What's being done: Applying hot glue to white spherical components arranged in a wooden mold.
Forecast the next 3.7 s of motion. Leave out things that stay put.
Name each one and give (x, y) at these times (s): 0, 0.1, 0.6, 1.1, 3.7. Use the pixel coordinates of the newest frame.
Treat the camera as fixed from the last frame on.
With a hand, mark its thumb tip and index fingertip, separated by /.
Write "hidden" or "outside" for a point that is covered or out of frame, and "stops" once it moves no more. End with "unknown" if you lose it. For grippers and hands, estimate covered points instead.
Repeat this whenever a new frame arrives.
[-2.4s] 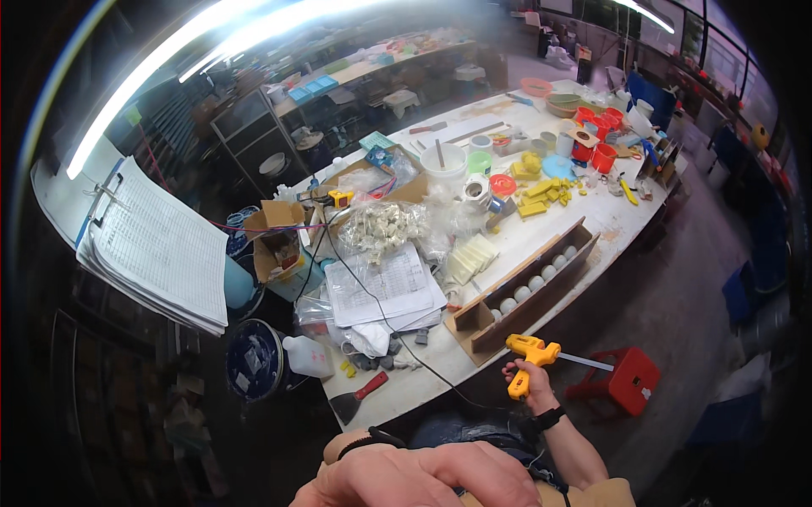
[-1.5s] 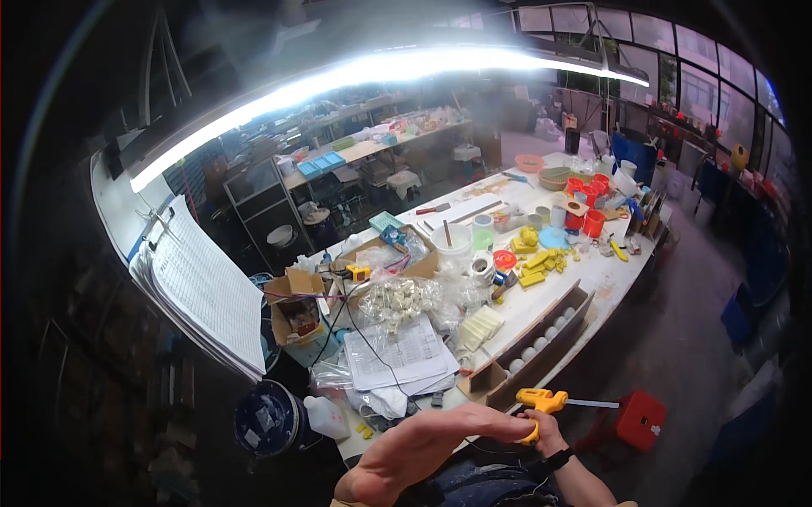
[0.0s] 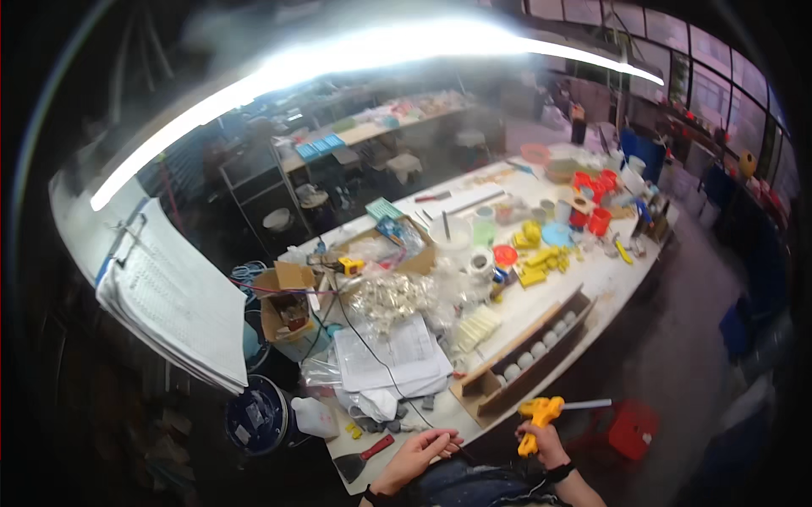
yellow hot glue gun: (539, 411) (533, 410) (488, 442) (440, 417) (455, 409)
left hand: (445, 437)/(456, 433) (447, 434)/(458, 433) (467, 447)/(473, 449) (447, 427)/(453, 430) (459, 411)/(467, 417)
right hand: (525, 425)/(523, 423) (515, 428)/(518, 423) (474, 463)/(492, 455) (431, 445)/(451, 434) (475, 456)/(481, 444)

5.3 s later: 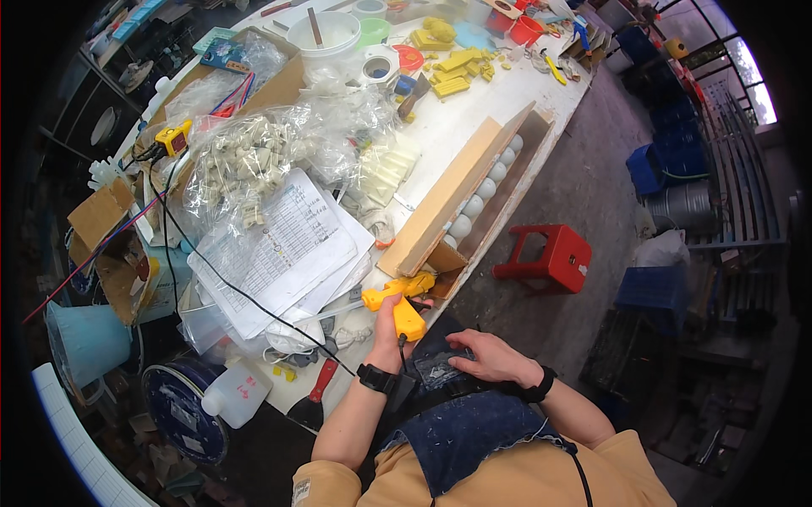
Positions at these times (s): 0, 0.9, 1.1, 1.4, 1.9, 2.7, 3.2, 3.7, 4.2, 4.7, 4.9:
left hand: (397, 292)/(414, 291) (393, 290)/(410, 299) (394, 291)/(410, 300) (393, 292)/(409, 302) (395, 299)/(414, 305) (396, 298)/(412, 305) (392, 303)/(410, 312) (393, 307)/(412, 316) (398, 308)/(421, 310) (398, 309)/(418, 316) (397, 310)/(417, 317)
right hand: (453, 362)/(450, 338) (480, 293)/(469, 258) stops

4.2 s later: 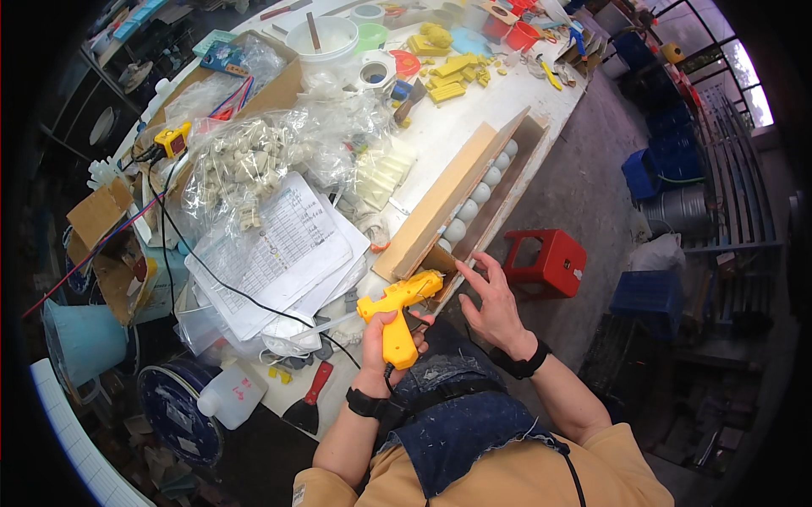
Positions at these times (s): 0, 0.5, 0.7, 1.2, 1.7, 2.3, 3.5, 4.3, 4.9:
yellow hot glue gun: (397, 302) (398, 302) (398, 302) (399, 303) (401, 303) (401, 302) (404, 298) (411, 303) (380, 315)
left hand: (392, 311)/(415, 313) (392, 311)/(413, 318) (392, 312)/(411, 320) (391, 315)/(411, 325) (395, 317)/(414, 329) (399, 323)/(419, 326) (410, 323)/(424, 325) (420, 328)/(429, 334) (402, 354)/(396, 326)
right hand: (468, 297)/(462, 263) (468, 297)/(462, 263) (468, 298)/(462, 262) (469, 294)/(465, 259) (475, 298)/(474, 268) (478, 304)/(479, 277) (479, 315)/(482, 291) (478, 319)/(480, 297) (478, 324)/(480, 304)

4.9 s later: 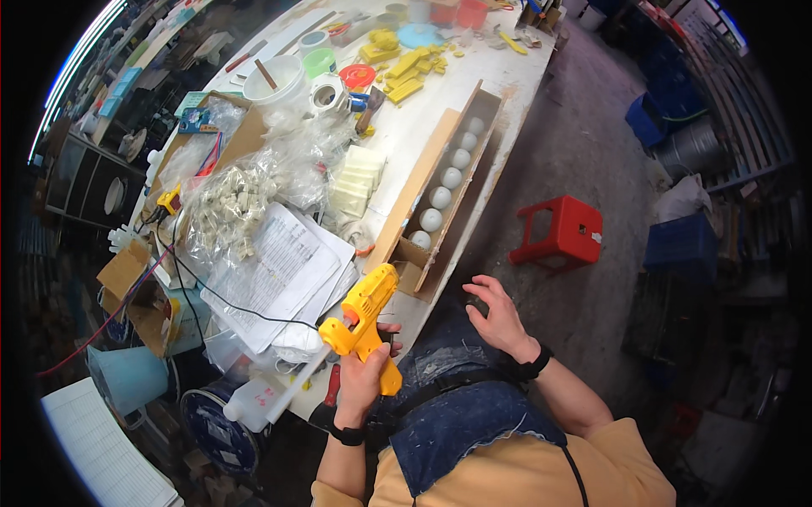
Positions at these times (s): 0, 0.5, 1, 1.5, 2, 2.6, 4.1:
yellow hot glue gun: (362, 313) (392, 317) (394, 300) stops
left hand: (385, 346)/(380, 321) (395, 347)/(389, 331) (403, 321)/(397, 312) (402, 312)/(396, 302) (401, 312)/(393, 302) (403, 314)/(393, 306) (401, 315)/(395, 313)
right hand: (471, 308)/(468, 287) (467, 317)/(462, 299) (462, 326)/(455, 309) (457, 328)/(451, 311) stops

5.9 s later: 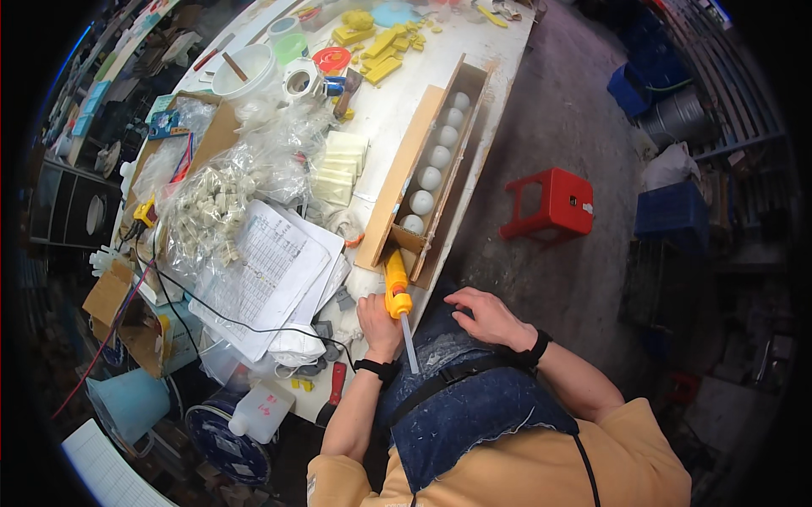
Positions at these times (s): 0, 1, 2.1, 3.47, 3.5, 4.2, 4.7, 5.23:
yellow hot glue gun: (397, 283) (391, 295) (400, 288) (380, 304) (382, 306) (396, 292) (397, 289) (396, 285)
left hand: (397, 306)/(389, 302) (394, 317)/(383, 316) (404, 312)/(394, 305) (395, 342)/(385, 316) (395, 340)/(382, 314) (402, 318)/(386, 300) (400, 316)/(387, 299) (398, 309)/(386, 295)

